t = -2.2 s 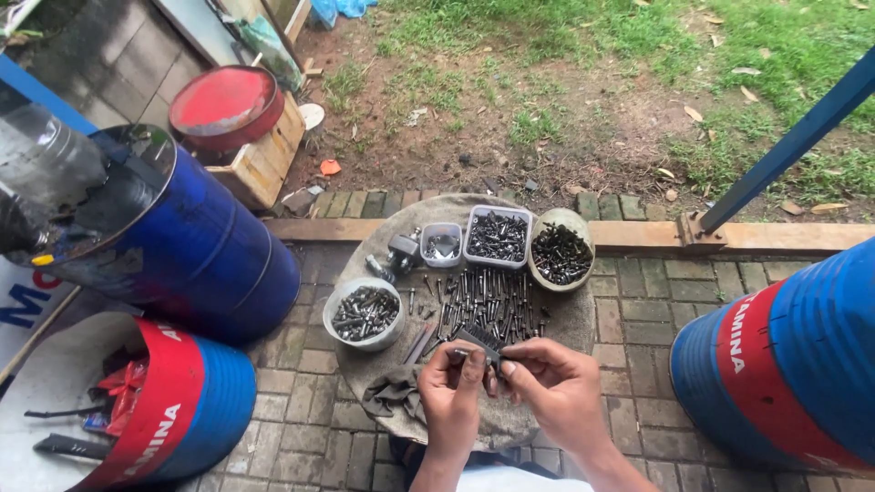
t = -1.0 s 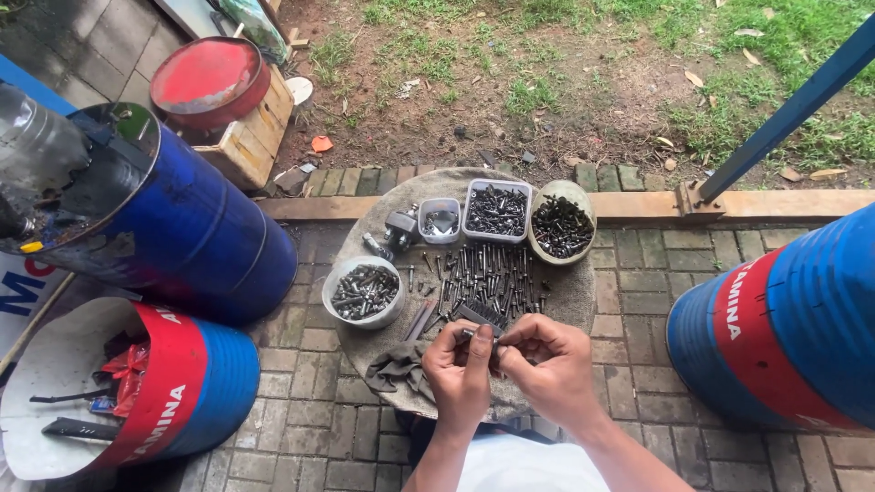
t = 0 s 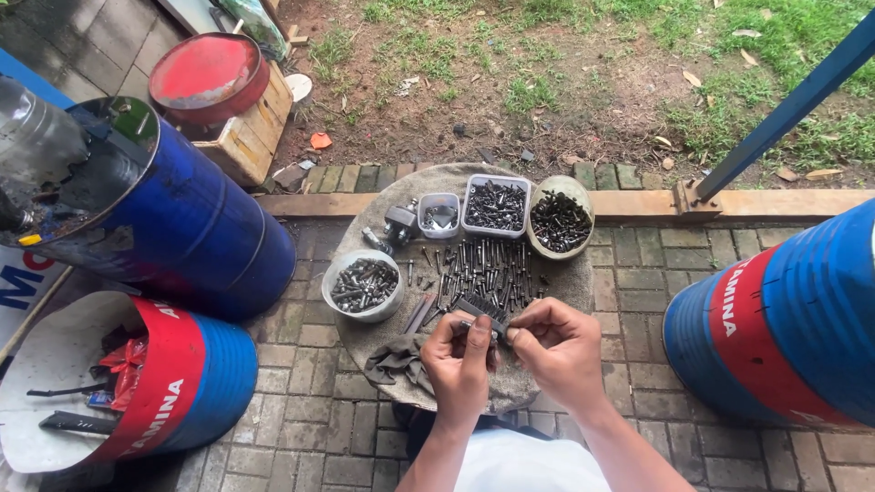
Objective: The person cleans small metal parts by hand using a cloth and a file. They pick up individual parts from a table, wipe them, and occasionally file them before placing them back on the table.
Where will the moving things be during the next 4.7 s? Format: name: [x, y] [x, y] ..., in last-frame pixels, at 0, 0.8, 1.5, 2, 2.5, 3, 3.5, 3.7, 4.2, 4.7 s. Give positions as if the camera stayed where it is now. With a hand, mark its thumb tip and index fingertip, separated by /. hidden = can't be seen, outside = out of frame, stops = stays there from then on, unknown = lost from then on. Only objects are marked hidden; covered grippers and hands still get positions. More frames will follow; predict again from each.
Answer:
small metal bolt: [472, 327] [476, 326] [472, 324] [466, 323] [458, 318] [461, 316] [462, 311] [463, 308] stops
small dark sandpaper scrap: [503, 332] [498, 341] [494, 331] [488, 328] [479, 328] [484, 321] [483, 320] [484, 317] [486, 312] [484, 309]
left hand: [487, 322]/[484, 345] [488, 320]/[484, 348] [485, 317]/[484, 343] [479, 315]/[478, 338] [470, 311]/[471, 332] [473, 308]/[469, 335] [473, 301]/[469, 329] [475, 300]/[472, 326] [472, 294]/[475, 320] [470, 292]/[472, 316]
right hand: [509, 329]/[512, 331] [504, 344]/[504, 348] [501, 330]/[501, 334] [495, 324]/[495, 328] [480, 330]/[482, 333] [491, 318]/[492, 321] [489, 319]/[491, 322] [491, 316]/[492, 318] [493, 312]/[493, 310] [493, 304]/[493, 302]

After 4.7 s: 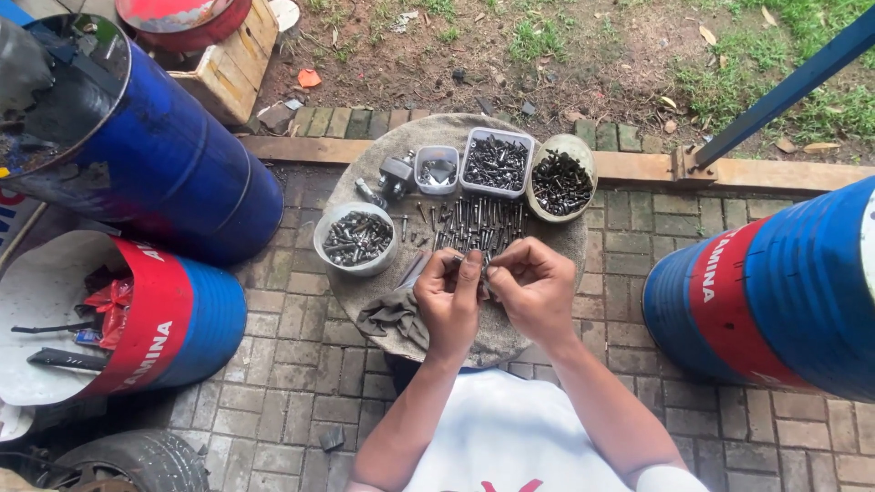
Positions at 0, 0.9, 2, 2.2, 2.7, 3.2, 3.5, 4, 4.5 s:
small metal bolt: [465, 264] [464, 265] [448, 266] [435, 272] [400, 290] [415, 283] [441, 280] stops
flat gray abrasive strip: [412, 269] [412, 269] [412, 269] [412, 269] [409, 270] [421, 263] [477, 275] [472, 282] [466, 277]
small dark sandpaper scrap: [485, 271] [484, 271] [467, 271] hidden hidden hidden hidden hidden hidden
left hand: [471, 252]/[472, 276] [468, 254]/[470, 279] [455, 261]/[462, 279] [429, 265]/[439, 271] [400, 299]/[395, 290] [413, 287]/[415, 281] [444, 287]/[439, 277] [453, 286]/[438, 277] [453, 283]/[438, 276]
right hand: [494, 265]/[495, 264] [493, 269]/[493, 267] [473, 272]/[473, 269] [470, 260]/[468, 255] [420, 291]/[418, 279] [431, 275]/[428, 254] [492, 294]/[477, 284] [476, 294]/[469, 295] [475, 289]/[460, 301]

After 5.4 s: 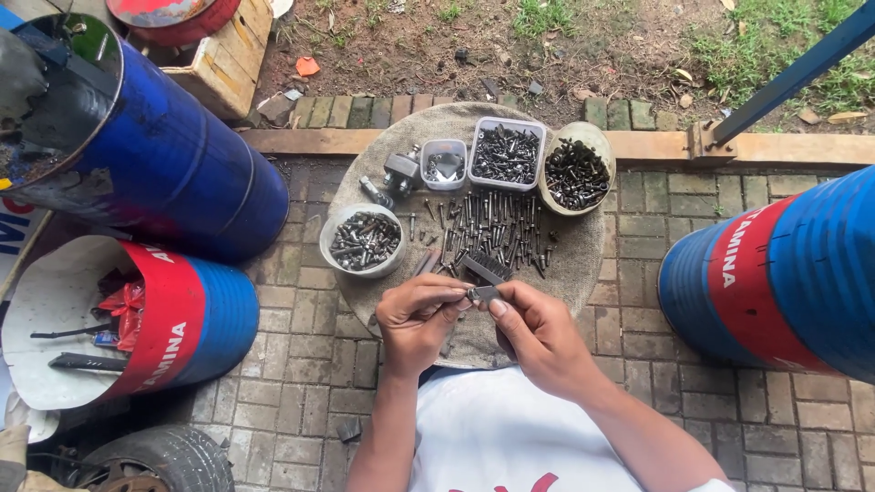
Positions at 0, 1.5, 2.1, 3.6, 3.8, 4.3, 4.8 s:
small metal bolt: [466, 294] [466, 290] [468, 292] [467, 313] [465, 309] [473, 296] [478, 289]
flat gray abrasive strip: [484, 294] [485, 289] [487, 292] [487, 317] [486, 315] [497, 302] [504, 294]
left hand: [470, 298]/[463, 296] [462, 288]/[466, 287] [467, 293]/[472, 292] [459, 301]/[465, 326] [458, 297]/[468, 322] [469, 293]/[474, 294] [477, 295]/[473, 288]
right hand: [495, 303]/[478, 312] [495, 299]/[482, 314] [493, 301]/[484, 318] [492, 314]/[485, 331] [493, 311]/[486, 328] [502, 306]/[497, 328] [508, 299]/[500, 321]

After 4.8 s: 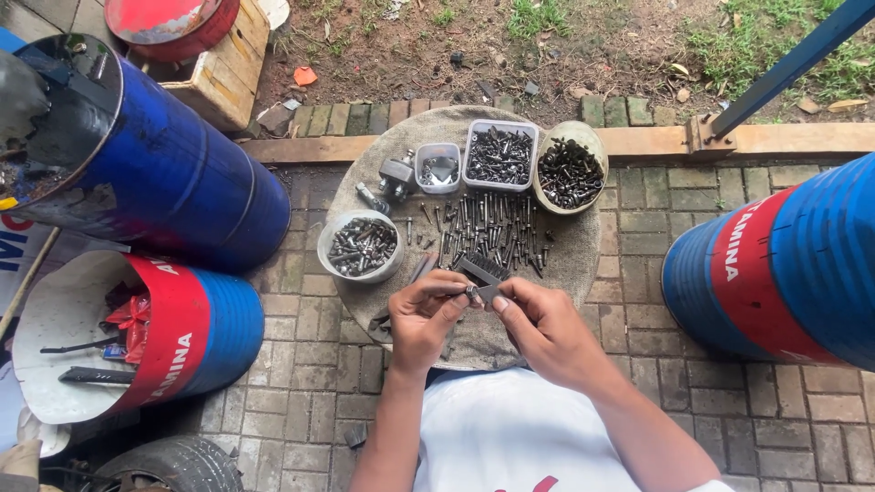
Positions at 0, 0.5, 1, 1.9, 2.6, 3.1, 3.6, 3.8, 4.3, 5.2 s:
right hand: [497, 299]/[490, 320] [495, 299]/[486, 320] [493, 303]/[487, 323] [494, 292]/[484, 315] [498, 292]/[490, 316] [500, 289]/[492, 313] [498, 283]/[491, 306] [494, 283]/[488, 307] [485, 287]/[477, 303] [490, 292]/[484, 312]

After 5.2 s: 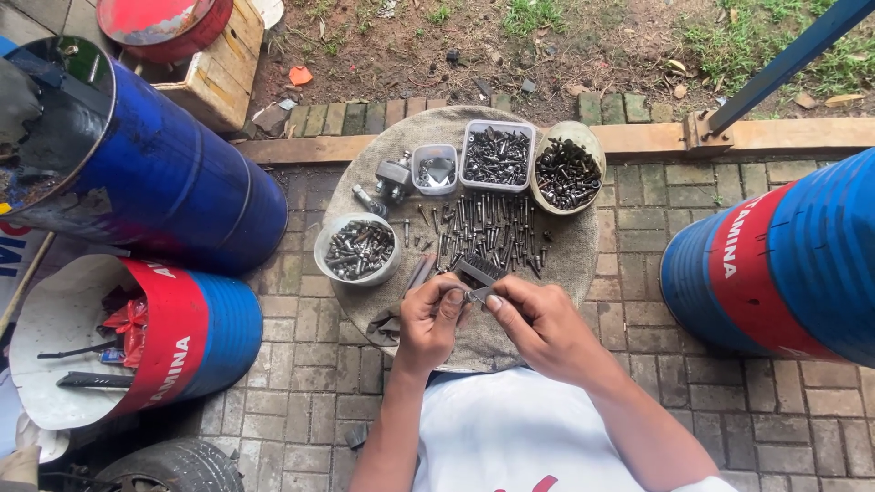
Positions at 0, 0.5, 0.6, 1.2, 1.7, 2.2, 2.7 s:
left hand: [458, 292]/[472, 302] [455, 288]/[470, 316] [457, 285]/[466, 319] [447, 282]/[463, 303] [456, 291]/[466, 294] stops

